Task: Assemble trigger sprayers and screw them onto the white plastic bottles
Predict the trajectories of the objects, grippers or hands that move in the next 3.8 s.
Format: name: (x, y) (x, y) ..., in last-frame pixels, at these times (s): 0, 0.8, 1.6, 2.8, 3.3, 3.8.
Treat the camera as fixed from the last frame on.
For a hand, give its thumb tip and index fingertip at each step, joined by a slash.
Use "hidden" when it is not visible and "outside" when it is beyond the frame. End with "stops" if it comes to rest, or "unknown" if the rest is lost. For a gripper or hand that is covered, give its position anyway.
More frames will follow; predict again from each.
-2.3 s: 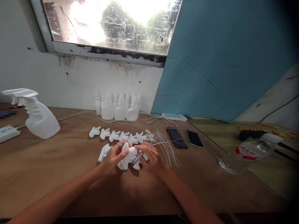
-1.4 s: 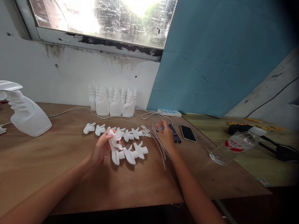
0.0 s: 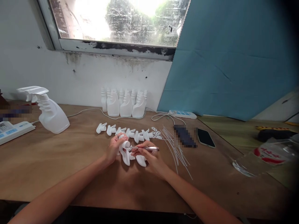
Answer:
white trigger sprayer head: (124, 143) (128, 148) (101, 138) (101, 141) stops
slim metal hand tool: (147, 148) (147, 162) (166, 133) (157, 120) (156, 119) hidden
white plastic bottle: (54, 118) (54, 118) (54, 118) (64, 115) (71, 118) (118, 122)
white trigger sprayer head: (36, 93) (36, 93) (36, 93) (54, 88) (75, 107) (154, 140)
left hand: (127, 137)/(125, 141) (126, 135)/(130, 142) (107, 131)/(103, 132) (66, 124)/(58, 125) (75, 124)/(68, 119) (104, 129)/(105, 124)
right hand: (140, 149)/(139, 149) (140, 159)/(135, 156) (161, 131)/(157, 128) (150, 117)/(150, 120) (151, 118)/(151, 123) (149, 125)/(144, 132)

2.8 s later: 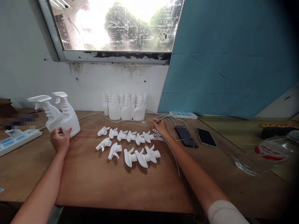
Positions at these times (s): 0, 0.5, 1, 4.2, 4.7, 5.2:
slim metal hand tool: (157, 122) (156, 121) hidden (172, 129) stops
white plastic bottle: (69, 121) (76, 123) (119, 126) (140, 115) stops
white trigger sprayer head: (60, 96) (80, 113) (153, 140) (164, 135) stops
left hand: (71, 129)/(64, 131) (79, 129)/(72, 125) (107, 132)/(107, 128) unknown
right hand: (151, 119)/(151, 122) (151, 120)/(151, 125) (149, 127)/(144, 134) (165, 128)/(168, 126) (165, 129)/(168, 127) (165, 128)/(168, 129)

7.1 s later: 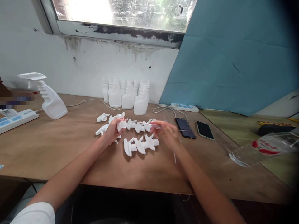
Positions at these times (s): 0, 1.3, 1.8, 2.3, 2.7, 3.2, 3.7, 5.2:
slim metal hand tool: (152, 125) (141, 141) (145, 141) (144, 144) (167, 125) (172, 122) (175, 122) hidden
white trigger sprayer head: (121, 124) (122, 126) (125, 126) (127, 131) (114, 116) (93, 114) (90, 122) (90, 122)
white plastic bottle: (54, 105) (54, 105) (54, 105) (54, 105) (54, 105) (54, 105) (53, 104) (126, 121)
white trigger sprayer head: (34, 79) (34, 79) (34, 79) (34, 79) (34, 79) (34, 79) (35, 80) (160, 126)
left hand: (124, 121)/(124, 122) (125, 122)/(124, 123) (129, 123)/(127, 124) (132, 125)/(131, 129) (117, 111)/(115, 114) (93, 112)/(91, 113) (68, 112)/(59, 111) (119, 125)/(123, 120)
right hand: (164, 123)/(152, 124) (140, 142)/(132, 138) (143, 140)/(136, 141) (141, 145)/(131, 142) (162, 123)/(156, 120) (167, 118)/(162, 116) (168, 118)/(165, 118) (153, 128)/(155, 126)

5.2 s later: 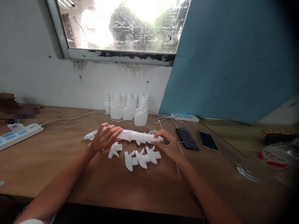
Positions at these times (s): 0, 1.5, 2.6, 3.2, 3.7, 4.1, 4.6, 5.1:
slim metal hand tool: hidden hidden hidden hidden hidden (155, 135) (153, 140) (141, 145)
white plastic bottle: (125, 134) hidden (105, 112) stops
white trigger sprayer head: (156, 139) (177, 130) (126, 161) (134, 176) (133, 163) (114, 144) (110, 143) (111, 142)
thin translucent dip tube: hidden (161, 106) (150, 123) (202, 113) hidden hidden hidden hidden
right hand: (153, 140)/(155, 138) (174, 129)/(177, 124) (143, 150)/(143, 155) (194, 125)/(197, 133) (176, 140)/(176, 143) (171, 125)/(156, 134) (142, 135)/(141, 146) (144, 138)/(142, 147)

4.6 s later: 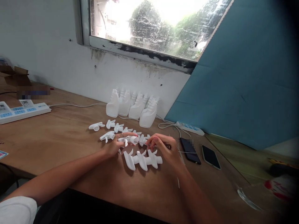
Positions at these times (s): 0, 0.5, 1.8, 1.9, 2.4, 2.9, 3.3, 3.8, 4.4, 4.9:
slim metal hand tool: (164, 145) (148, 147) (146, 157) (147, 160) (150, 162) (155, 156) (151, 155) (149, 158) (180, 145) (191, 146)
white trigger sprayer head: (128, 139) (127, 138) (127, 137) (127, 136) (129, 136) (128, 138) (129, 137) (129, 138) (123, 128) (87, 109)
left hand: (130, 145)/(136, 138) (130, 141)/(134, 134) (132, 139)/(133, 133) (132, 139)/(133, 133) (132, 137)/(133, 132) (132, 139)/(134, 134) (132, 138)/(134, 133) (133, 139)/(134, 134) (127, 129)/(127, 124) (91, 109)/(88, 105)
right hand: (154, 137)/(150, 148) (152, 141)/(148, 149) (142, 157)/(135, 151) (143, 157)/(136, 151) (146, 158)/(140, 153) (151, 153)/(144, 153) (146, 153)/(141, 147) (143, 155)/(138, 145) (175, 141)/(171, 134) (188, 140)/(179, 133)

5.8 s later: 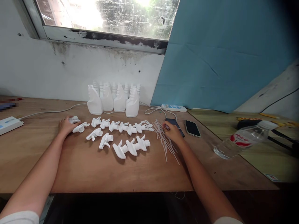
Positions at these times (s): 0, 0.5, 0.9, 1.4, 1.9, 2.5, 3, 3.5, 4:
right hand: (165, 129)/(162, 127) (166, 134)/(160, 130) (168, 133)/(162, 132) (160, 126)/(159, 126) (161, 126)/(163, 126) (160, 128)/(162, 129) (162, 127)/(162, 128) (158, 128)/(157, 127) (163, 124)/(163, 124)

